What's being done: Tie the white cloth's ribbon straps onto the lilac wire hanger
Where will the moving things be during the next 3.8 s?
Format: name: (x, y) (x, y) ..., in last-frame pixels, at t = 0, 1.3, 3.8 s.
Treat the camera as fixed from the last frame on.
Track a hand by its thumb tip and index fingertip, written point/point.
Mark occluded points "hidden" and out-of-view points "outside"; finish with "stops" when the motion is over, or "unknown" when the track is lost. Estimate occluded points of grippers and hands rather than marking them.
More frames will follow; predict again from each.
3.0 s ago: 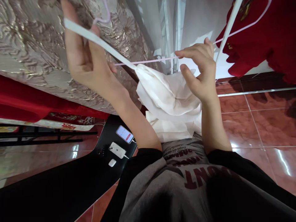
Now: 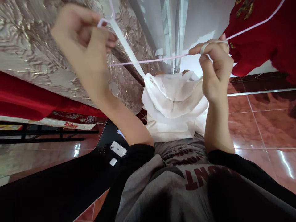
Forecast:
lilac wire hanger: (178, 57) (183, 51) (179, 57)
left hand: (98, 35)/(87, 32) (131, 59)/(136, 61) (137, 57)/(143, 60)

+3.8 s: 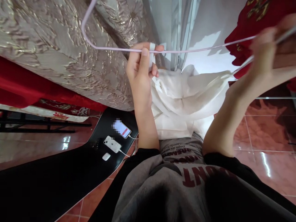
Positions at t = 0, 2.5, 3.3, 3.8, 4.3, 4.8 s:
lilac wire hanger: (190, 51) (199, 47) (194, 50) (187, 46) (185, 52) (188, 45)
white cloth with ribbon straps: (184, 101) (185, 101) (180, 102) (176, 101) (172, 102) (178, 101)
left hand: (144, 47)/(151, 50) (126, 44)/(134, 52) (122, 46)/(135, 56) (143, 55)/(155, 67) (108, 52)/(116, 45) (121, 55)/(131, 45)

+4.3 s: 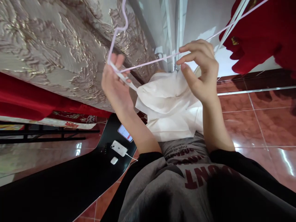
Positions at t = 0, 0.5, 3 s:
lilac wire hanger: (176, 55) (179, 48) (179, 57)
left hand: (105, 64)/(112, 57) (117, 65)/(124, 55) (98, 30)/(95, 37)
right hand: (181, 66)/(177, 68) (213, 52)/(214, 42) (198, 54)/(189, 55)

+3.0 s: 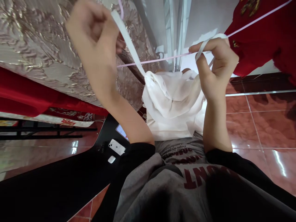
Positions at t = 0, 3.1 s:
lilac wire hanger: (180, 56) (174, 55)
left hand: (98, 25)/(95, 32) (82, 68)/(73, 48)
right hand: (199, 53)/(191, 54) (178, 65)/(173, 57)

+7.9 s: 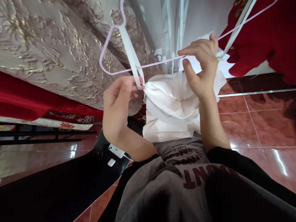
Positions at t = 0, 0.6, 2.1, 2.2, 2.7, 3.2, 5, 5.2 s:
lilac wire hanger: (178, 57) (175, 57) (181, 54) (180, 52) (178, 57) (174, 59) (176, 50) (174, 55)
left hand: (124, 75)/(141, 80) (105, 69)/(90, 60) (134, 65)/(134, 64) (133, 65)/(135, 64) (114, 65)/(109, 56) (126, 57)/(125, 49) (117, 63)/(122, 60) (141, 64)/(146, 69)
right hand: (181, 61)/(177, 59) (181, 63)/(178, 58) (225, 34)/(212, 30) (197, 51)/(190, 45) (199, 48)/(189, 56) (190, 55)/(181, 63) (178, 60)/(176, 47) (177, 62)/(173, 57)

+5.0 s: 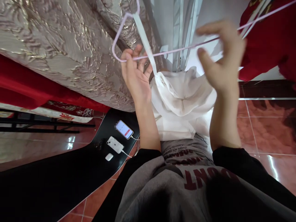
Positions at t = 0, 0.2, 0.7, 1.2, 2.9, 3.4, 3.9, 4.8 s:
lilac wire hanger: (187, 48) (185, 53) (183, 55) (185, 56) (193, 57) (191, 51) (192, 55) (201, 47)
white cloth with ribbon straps: (180, 104) (181, 105) (176, 106) (173, 104) (184, 104) (182, 105) (176, 105) (183, 103)
left hand: (124, 57)/(131, 53) (149, 60)/(154, 66) (142, 58)/(152, 64) (71, 64)/(66, 45) (130, 53)/(139, 60) (140, 56)/(147, 61) (99, 56)/(92, 41) (110, 44)/(121, 48)
right hand: (189, 59)/(188, 45) (187, 61)/(183, 55) (191, 62)/(186, 57) (194, 66)/(189, 57) unknown

